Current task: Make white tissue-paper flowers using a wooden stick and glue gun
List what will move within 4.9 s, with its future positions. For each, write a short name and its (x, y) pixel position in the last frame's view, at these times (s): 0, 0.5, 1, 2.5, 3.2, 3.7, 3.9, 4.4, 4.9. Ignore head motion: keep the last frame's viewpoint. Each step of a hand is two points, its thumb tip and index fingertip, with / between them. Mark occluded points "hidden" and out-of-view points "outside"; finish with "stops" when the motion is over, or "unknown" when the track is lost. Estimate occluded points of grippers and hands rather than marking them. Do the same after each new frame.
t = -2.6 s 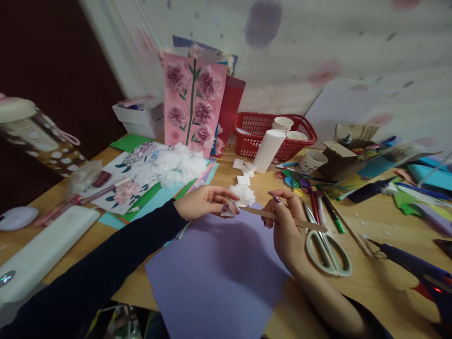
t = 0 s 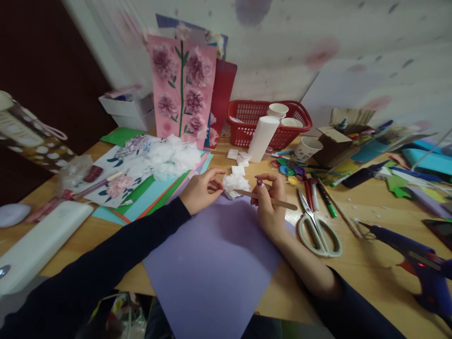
wooden craft stick: (264, 199) (255, 193) (258, 197) (284, 196) (268, 202) (257, 207) (257, 206) (259, 204) (263, 203)
small white tissue square: hidden hidden hidden (184, 159) (216, 203) (220, 208) (222, 208) stops
left hand: (221, 191)/(226, 175) (223, 189)/(225, 167) (224, 185)/(225, 164) (182, 156)/(176, 163) (217, 197)/(216, 182) (226, 205)/(229, 182) (226, 206)/(231, 183) stops
right hand: (259, 181)/(258, 180) (250, 178)/(250, 178) (254, 180)/(252, 178) (279, 177)/(281, 175) (262, 184)/(260, 182) (250, 190)/(246, 188) (250, 190)/(246, 188) (250, 189)/(247, 188) (257, 187)/(254, 186)

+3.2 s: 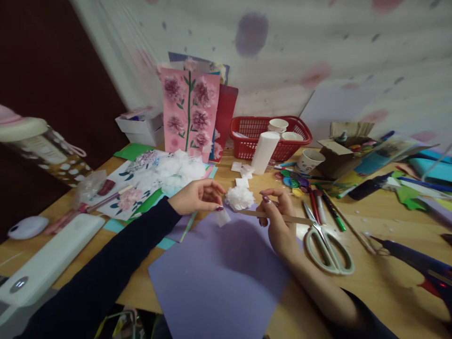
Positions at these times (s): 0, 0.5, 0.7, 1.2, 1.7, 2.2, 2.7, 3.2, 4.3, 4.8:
wooden craft stick: (272, 216) (261, 220) (262, 220) (264, 217) (268, 216) (270, 216) (269, 209) (268, 206) (266, 213) (261, 209)
small white tissue square: (222, 217) (225, 221) (228, 221) (229, 221) (228, 218) (232, 214) (236, 205) hidden hidden hidden
left hand: (222, 210)/(221, 195) (231, 218)/(233, 195) (231, 219)/(235, 196) (232, 222)/(236, 196) (230, 222)/(235, 195) (231, 217)/(235, 196) (225, 205)/(223, 184) (234, 203)/(235, 183) (234, 197)/(242, 179) (234, 197)/(243, 181)
right hand: (266, 197)/(264, 195) (254, 203)/(251, 201) (254, 203)/(251, 201) (255, 202)/(251, 201) (260, 200)/(258, 199) (261, 199)/(259, 199) (265, 194)/(263, 193) (265, 193)/(261, 191) (257, 200)/(253, 196) (255, 198)/(251, 195)

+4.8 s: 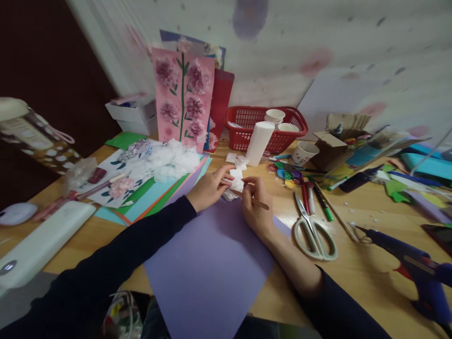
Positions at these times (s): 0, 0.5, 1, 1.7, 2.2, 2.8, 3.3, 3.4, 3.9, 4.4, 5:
wooden craft stick: (251, 199) (265, 199) (272, 203) (274, 202) (270, 202) (266, 203) (270, 202) (268, 203) (268, 203) (267, 203) (262, 197)
small white tissue square: hidden hidden hidden (191, 160) (227, 193) (227, 202) (229, 200) (229, 201) (228, 199) (227, 196) (228, 192)
left hand: (226, 187)/(236, 170) (219, 180)/(231, 166) (176, 155)/(176, 152) (190, 155)/(191, 155) (224, 192)/(226, 190) (233, 195)/(232, 204) (234, 206)/(232, 202) (234, 206)/(231, 200) (233, 202)/(228, 199) (226, 186)/(231, 194) (220, 188)/(216, 177)
right hand: (246, 187)/(243, 184) (259, 184)/(256, 182) (266, 185)/(264, 182) (266, 185)/(264, 182) (262, 187)/(259, 186) (257, 189)/(256, 189) (263, 188)/(261, 185) (260, 189)/(258, 187) (260, 189)/(258, 188) (261, 188)/(260, 187) (259, 186)/(256, 184)

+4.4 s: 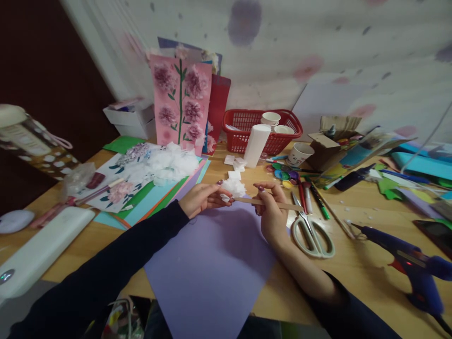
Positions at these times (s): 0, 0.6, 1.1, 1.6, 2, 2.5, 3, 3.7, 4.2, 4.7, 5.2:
wooden craft stick: (266, 203) (260, 198) (259, 195) (255, 200) (254, 198) (268, 201) (279, 198) (271, 201) (266, 201) stops
small white tissue square: hidden hidden hidden hidden hidden hidden hidden (221, 190) (195, 202) (196, 202) (197, 181)
left hand: (226, 188)/(230, 195) (220, 190)/(215, 179) (227, 190)/(232, 174) (229, 189)/(234, 174) (226, 188)/(234, 174) (190, 159)/(193, 153) (186, 172)/(190, 166) (220, 189)/(216, 183) (195, 204)/(197, 194) (199, 201)/(197, 197) (198, 182)/(195, 182)
right hand: (260, 189)/(258, 188) (258, 187)/(254, 185) (258, 185)/(254, 183) (253, 189)/(248, 186) (252, 189)/(248, 186) (264, 186)/(261, 183) (270, 185)/(269, 182) (263, 187)/(261, 184) (257, 190)/(254, 187) stops

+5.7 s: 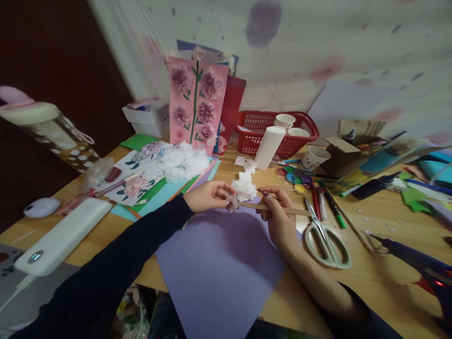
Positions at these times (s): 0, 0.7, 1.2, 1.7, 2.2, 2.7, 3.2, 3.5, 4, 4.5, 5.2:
wooden craft stick: (273, 209) (275, 208) (273, 209) (278, 204) (273, 199) (273, 197) (275, 201) (270, 199) (271, 199) (283, 203) (268, 203)
small white tissue square: (232, 203) (232, 202) (234, 206) (233, 198) (243, 195) hidden hidden hidden hidden hidden hidden
small white tissue square: hidden hidden hidden hidden hidden hidden hidden hidden hidden (212, 199) (222, 202)
left hand: (232, 208)/(234, 196) (234, 205)/(235, 192) (236, 206)/(239, 195) (233, 201)/(230, 193) (237, 197)/(237, 193) (243, 191)/(248, 186) (242, 189)/(250, 179) (242, 188)/(250, 177) (231, 181)/(237, 177) (213, 196)/(210, 193) (222, 198)/(222, 198)
right hand: (264, 193)/(261, 193) (267, 193)/(265, 192) (264, 193)/(260, 193) (274, 189)/(270, 188) (269, 188)/(264, 186) (272, 187)/(266, 185) (270, 190)/(266, 186) (266, 190)/(262, 187) (269, 189)/(264, 186) (278, 187)/(275, 187) (264, 191)/(261, 187)

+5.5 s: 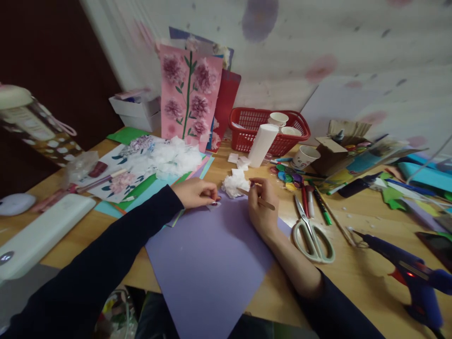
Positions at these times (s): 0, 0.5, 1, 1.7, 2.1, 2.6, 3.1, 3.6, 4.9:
wooden craft stick: (256, 199) (274, 197) (265, 208) (267, 205) (270, 204) (266, 204) (273, 196) (269, 191) (265, 193)
small white tissue square: (213, 204) (218, 199) (229, 200) (228, 200) (229, 195) (229, 199) (234, 189) hidden hidden
left hand: (213, 202)/(212, 202) (218, 199)/(216, 197) (231, 206)/(233, 186) (228, 200)/(231, 195) (229, 198)/(230, 189) (231, 202)/(231, 189) (229, 197)/(226, 183) (242, 187)/(246, 168) (229, 193)/(235, 171)
right hand: (253, 186)/(250, 183) (268, 183)/(267, 180) (256, 191)/(252, 191) (259, 190)/(257, 189) (264, 189)/(263, 187) (260, 191)/(259, 189) (271, 185)/(268, 182) (268, 182)/(264, 180) (262, 185)/(259, 182)

